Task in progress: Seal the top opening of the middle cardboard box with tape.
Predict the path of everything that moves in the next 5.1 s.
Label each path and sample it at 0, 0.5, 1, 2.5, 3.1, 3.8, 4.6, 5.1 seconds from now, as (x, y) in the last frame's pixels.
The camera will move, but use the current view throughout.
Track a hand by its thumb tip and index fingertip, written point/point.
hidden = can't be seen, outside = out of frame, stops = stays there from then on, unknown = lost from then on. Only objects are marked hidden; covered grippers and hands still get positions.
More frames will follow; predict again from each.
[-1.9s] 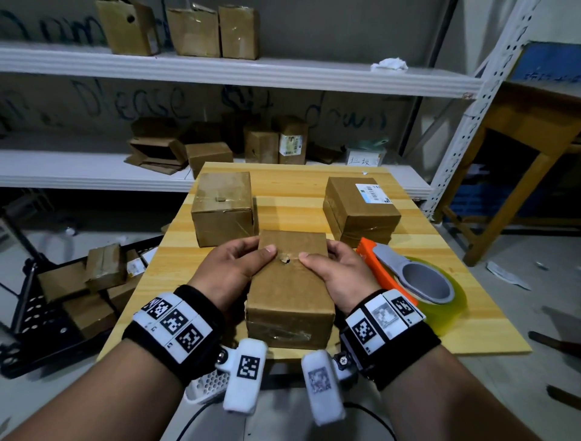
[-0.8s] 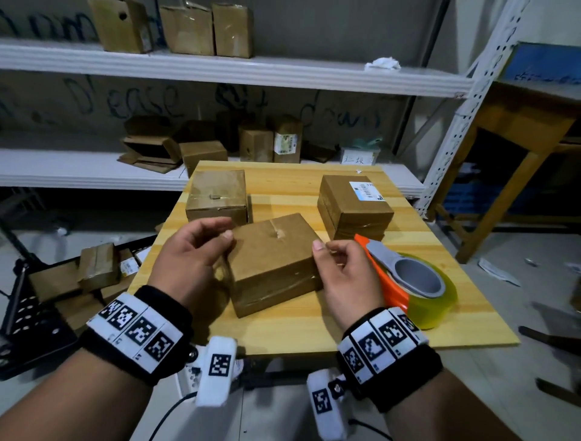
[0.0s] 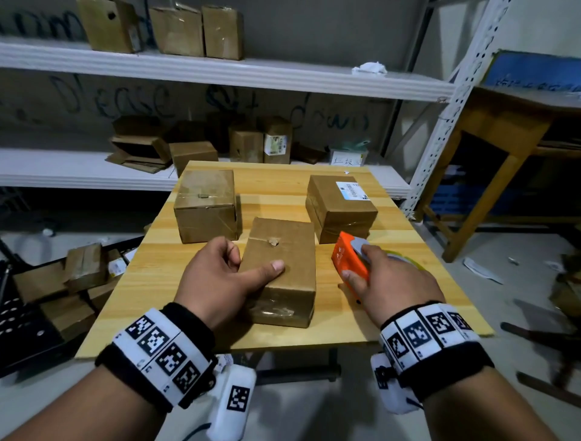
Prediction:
orange tape dispenser with tape roll: (361, 259) (366, 253) (358, 245) (330, 274) (331, 268) (345, 261) (375, 254) (381, 251)
left hand: (281, 262)/(242, 259) (247, 234)/(230, 257) (261, 213)/(260, 207) (274, 246)/(279, 245) (265, 239)/(265, 239) (240, 220)/(239, 225) (207, 206)/(206, 215) (215, 208)/(215, 218)
right hand: (345, 267)/(363, 247) (376, 248)/(374, 223) (367, 244)/(372, 210) (332, 288)/(340, 239) (336, 279)/(343, 233) (353, 270)/(360, 229) (380, 259)/(386, 223) (385, 254)/(393, 226)

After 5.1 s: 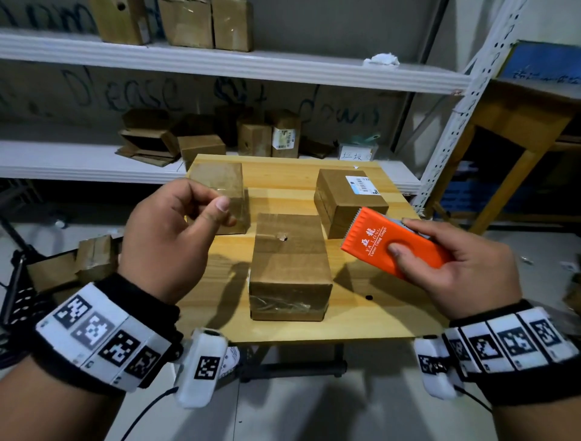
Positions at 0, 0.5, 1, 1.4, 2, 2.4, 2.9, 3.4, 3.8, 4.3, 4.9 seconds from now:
orange tape dispenser with tape roll: (393, 246) (397, 238) (397, 257) (385, 265) (424, 268) stops
strip of clear tape: (286, 227) (340, 248) (275, 243) (277, 246) (299, 251) (296, 243) (290, 231) (278, 240) (280, 238) (283, 238) (284, 244)
left hand: (224, 200)/(224, 209) (318, 251)/(308, 253) (268, 206)/(265, 216) (272, 221)/(272, 224) (276, 225)/(279, 229) (249, 209)/(250, 214) (251, 224)/(209, 190) (246, 230)/(226, 206) (255, 231)/(230, 219) (248, 236)/(228, 225) (250, 247)/(245, 247)
right hand: (397, 249)/(405, 220) (399, 229)/(414, 223) (393, 247)/(417, 239) (371, 264)/(400, 248) (357, 255)/(318, 251) (353, 259)/(346, 252) (330, 224)/(331, 229) (326, 234)/(329, 254) (323, 230)/(328, 246) (320, 235)/(330, 233) (321, 242)/(332, 247)

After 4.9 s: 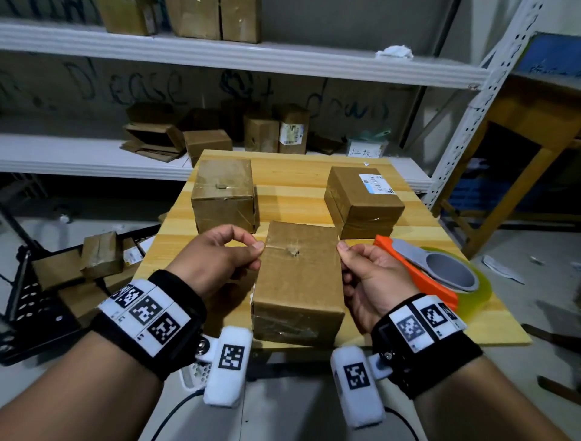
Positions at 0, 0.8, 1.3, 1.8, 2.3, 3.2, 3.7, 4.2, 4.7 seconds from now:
left hand: (263, 248)/(257, 248) (262, 242)/(261, 259) (280, 237)/(264, 263) (268, 219)/(272, 249) (299, 242)/(295, 234) (278, 233)/(273, 208) (300, 281)/(293, 225) (304, 290)/(293, 226) (310, 287)/(293, 222)
right hand: (337, 244)/(348, 249) (341, 245)/(332, 249) (338, 244)/(342, 248) (355, 231)/(359, 227) (296, 247)/(304, 236) (326, 241)/(317, 207) (289, 284)/(313, 229) (291, 306)/(306, 228) (314, 252)/(313, 226)

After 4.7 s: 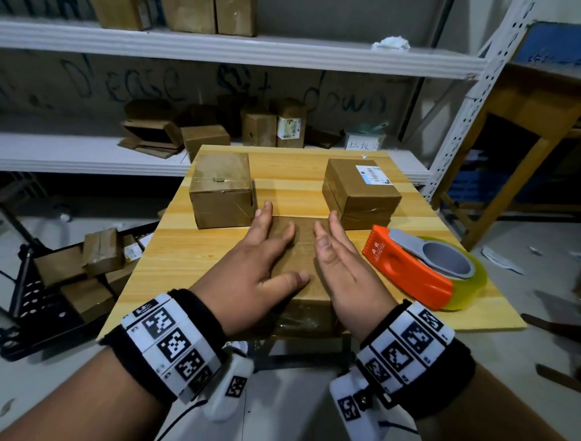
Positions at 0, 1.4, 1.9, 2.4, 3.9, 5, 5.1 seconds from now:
plain brown cardboard box: (298, 273) (298, 276) (282, 247) (284, 247) (285, 254) stops
orange tape dispenser with tape roll: (424, 266) (424, 266) (424, 266) (424, 266) (353, 266) (392, 270) (394, 273)
left hand: (307, 274)/(290, 213) (308, 268)/(271, 210) (284, 243)/(255, 203) (278, 237)/(269, 214) (300, 219)/(303, 241) (261, 178)/(262, 198) (261, 168)/(258, 189)
right hand: (311, 241)/(310, 217) (333, 243)/(337, 215) (327, 243)/(315, 243) (377, 217)/(392, 210) (356, 254)/(358, 233) (390, 235)/(383, 247) (387, 235)/(381, 248)

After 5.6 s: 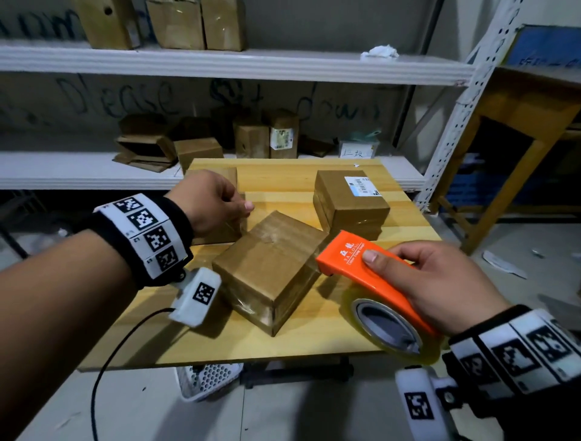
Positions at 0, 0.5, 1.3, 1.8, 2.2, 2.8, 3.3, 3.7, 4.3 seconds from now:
plain brown cardboard box: (271, 270) (271, 270) (278, 277) (282, 274) (286, 275) (286, 276) (285, 280) (279, 266) (274, 261)
orange tape dispenser with tape roll: (379, 294) (377, 294) (378, 297) (382, 306) (394, 319) (417, 336) (411, 335) (411, 336) (391, 325)
left hand: (254, 199)/(245, 214) (259, 217)/(247, 230) (316, 251)/(284, 227) (297, 292)/(284, 244) (297, 290)/(284, 237) (289, 284)/(276, 226) (290, 276)/(279, 231) (275, 263)/(265, 235) (268, 253)/(261, 242)
right hand: (362, 247)/(369, 273) (361, 244)/(370, 273) (361, 243)/(372, 273) (362, 252)/(377, 285) (371, 263)/(386, 296) (392, 278)/(402, 311) (384, 277)/(395, 305) (384, 279)/(399, 307) (365, 267)/(383, 298)

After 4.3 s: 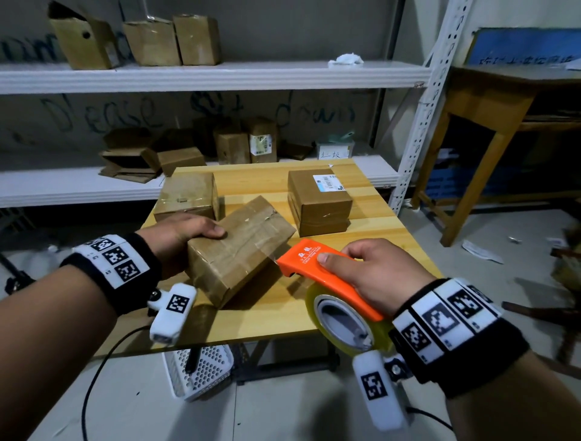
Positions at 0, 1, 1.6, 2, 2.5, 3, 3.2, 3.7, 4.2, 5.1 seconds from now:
plain brown cardboard box: (240, 250) (255, 257) (254, 258) (248, 257) (249, 258) (242, 253) (240, 253) (241, 251) (244, 257) (254, 260)
orange tape dispenser with tape roll: (336, 295) (327, 290) (327, 294) (330, 297) (331, 300) (330, 299) (327, 299) (335, 310) (333, 308) (337, 315)
left hand: (229, 241)/(233, 236) (254, 283)/(259, 220) (252, 273)/(257, 220) (247, 266)/(250, 216) (241, 252)/(242, 212) (232, 239)/(233, 215) (225, 239)/(233, 219) (216, 235)/(221, 237) (219, 237)/(223, 239) (253, 287)/(241, 233)
right hand: (315, 248)/(335, 275) (308, 245)/(328, 274) (312, 249)/(326, 275) (313, 253)/(328, 278) (314, 252)/(325, 278) (313, 253)/(325, 278) (312, 253)/(323, 278) (316, 263)/(330, 287) (314, 258)/(332, 286) (318, 265)/(335, 293)

